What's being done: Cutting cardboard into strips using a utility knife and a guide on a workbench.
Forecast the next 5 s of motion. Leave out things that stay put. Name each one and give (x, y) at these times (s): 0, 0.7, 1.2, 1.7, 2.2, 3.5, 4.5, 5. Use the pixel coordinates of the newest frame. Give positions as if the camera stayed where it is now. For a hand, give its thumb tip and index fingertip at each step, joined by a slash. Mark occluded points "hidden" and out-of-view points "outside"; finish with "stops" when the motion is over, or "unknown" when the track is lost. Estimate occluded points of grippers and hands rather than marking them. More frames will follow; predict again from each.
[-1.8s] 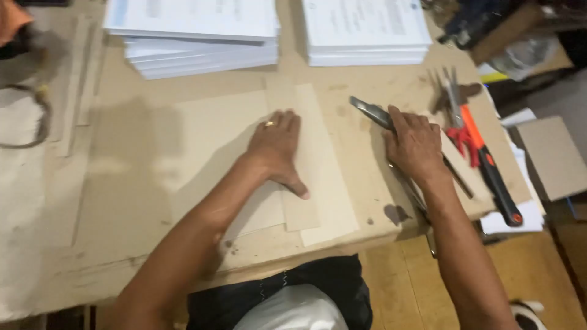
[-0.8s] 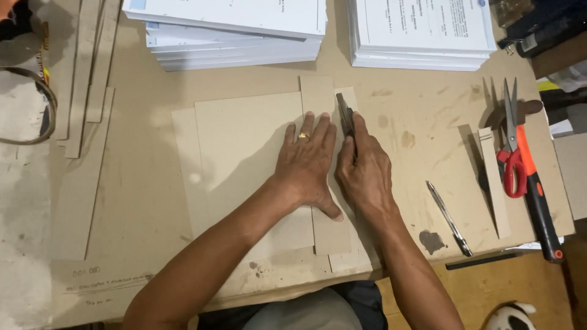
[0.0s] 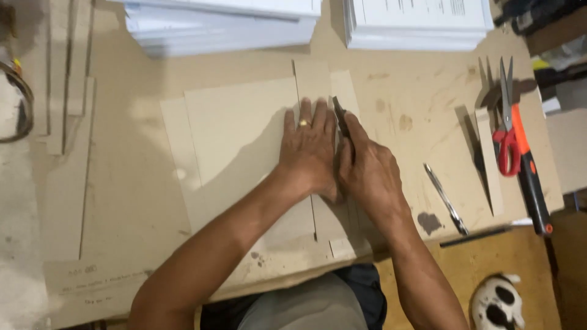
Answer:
grey utility knife: (342, 124) (360, 254) (360, 270) (371, 161) (346, 104) (361, 260) (350, 116) (339, 110)
right hand: (344, 144)/(345, 114) (359, 285)/(365, 248) (359, 303)/(366, 269) (372, 187)/(382, 157) (351, 122)/(355, 98) (362, 292)/(367, 256) (352, 138)/(356, 110) (343, 129)/(345, 102)

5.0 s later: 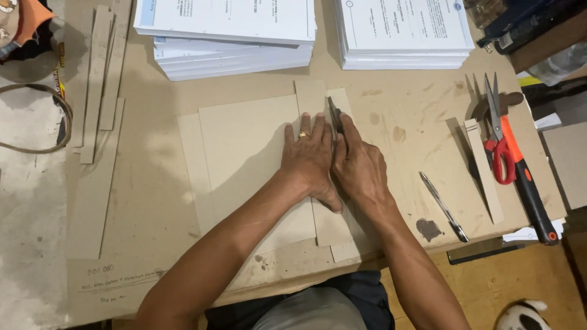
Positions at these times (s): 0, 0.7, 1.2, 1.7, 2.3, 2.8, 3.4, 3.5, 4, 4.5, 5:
grey utility knife: (337, 122) (361, 251) (398, 238) (342, 122) (338, 123) (362, 271) (372, 210) (376, 206) (353, 148) (335, 120) (358, 250)
right hand: (341, 138)/(343, 115) (360, 277)/(363, 244) (399, 267)/(409, 233) (346, 140)/(348, 115) (338, 133)/(335, 114) (362, 301)/(366, 266) (352, 229)/(376, 199) (350, 225)/(382, 196) (351, 165)/(354, 138) (334, 131)/(335, 111) (359, 270)/(359, 237)

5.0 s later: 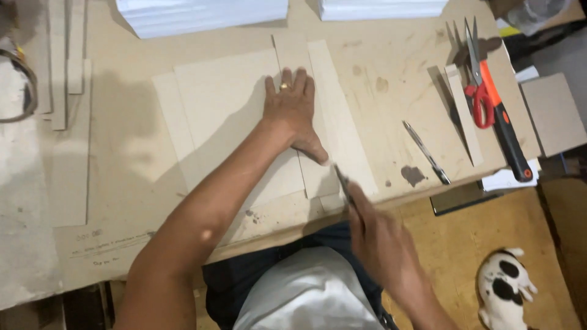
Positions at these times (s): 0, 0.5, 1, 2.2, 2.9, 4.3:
grey utility knife: (349, 194) (366, 160) (342, 153) (346, 128) stops
narrow cardboard strip: hidden hidden (335, 103) (243, 167) (228, 175) (226, 171)
clear ballpoint pen: (427, 152) (427, 152) (427, 152) (427, 153) (267, 151) (261, 150)
left hand: (322, 165)/(310, 76) (326, 168)/(311, 76) (328, 165)/(309, 80) (221, 216)/(223, 205) (219, 221)/(220, 203) (219, 223)/(222, 203)
right hand: (351, 212)/(349, 183) (355, 174)/(375, 144) (334, 170)/(350, 141) (429, 136)/(426, 120) (239, 153)/(240, 149) (241, 163)/(235, 162)

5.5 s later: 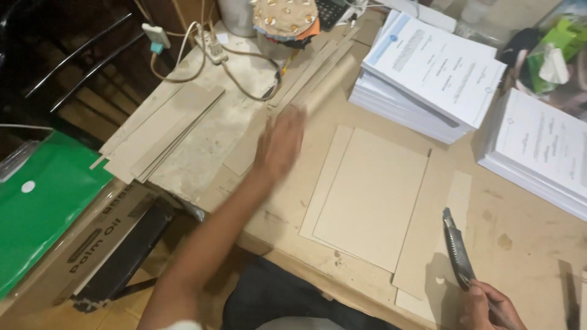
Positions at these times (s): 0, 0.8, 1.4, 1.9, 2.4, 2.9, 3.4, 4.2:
grey utility knife: (457, 249) (457, 249) (457, 249) (464, 251) (455, 267) (514, 284) (509, 285) (502, 285)
cardboard guide strip: (428, 225) (428, 225) (428, 225) (428, 225) (431, 218) (328, 171) (308, 174) (302, 174)
clear ballpoint pen: (486, 301) (497, 312) (509, 326) outside stops
stained wide cardboard strip: (252, 139) (251, 156) (210, 164) stops
printed paper booklet: (546, 147) (546, 147) (546, 147) (546, 147) (546, 147) (546, 147) (546, 147) (576, 147)
left hand: (304, 130)/(303, 110) (241, 183)/(234, 172) (312, 201)/(316, 182) (464, 272)/(462, 237) (414, 260)/(399, 220) (325, 230)/(317, 206) (318, 229)/(309, 205) (503, 178)/(528, 158)

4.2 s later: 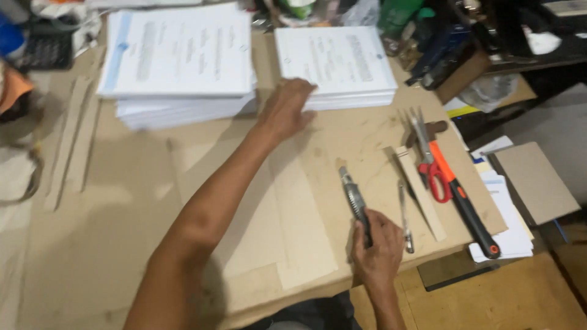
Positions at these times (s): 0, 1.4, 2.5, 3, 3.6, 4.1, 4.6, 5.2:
printed paper booklet: (335, 60) (323, 92) (241, 203) (223, 205) (219, 205) (216, 205) (210, 209) (206, 211)
left hand: (310, 115)/(313, 88) (331, 156)/(329, 142) (114, 284)/(85, 269) (193, 293)/(179, 274) (192, 295)/(180, 281) (188, 296)/(177, 282) stops
right hand: (356, 225)/(365, 210) (343, 101)/(339, 112) (278, 208)/(285, 188) (266, 203)/(276, 194) (260, 201)/(271, 192) (262, 202)/(272, 192) (255, 204)/(266, 193) (255, 207)/(266, 196)

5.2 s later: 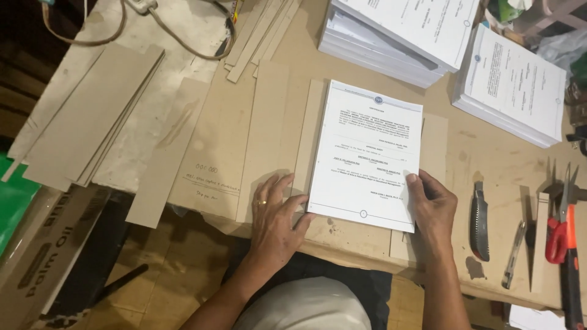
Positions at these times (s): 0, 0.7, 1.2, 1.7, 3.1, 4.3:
clear ballpoint pen: (514, 255) (514, 255) hidden hidden hidden (427, 175)
printed paper booklet: (366, 154) (375, 157) (382, 154) stops
cardboard strip with pen marks: (541, 242) (541, 242) (541, 242) (544, 233) (367, 167) (326, 100)
right hand: (407, 173)/(412, 169) (421, 178)/(416, 179) (508, 212)/(514, 207) (544, 214)/(543, 211) (529, 260)/(528, 250) (411, 175)/(414, 168)

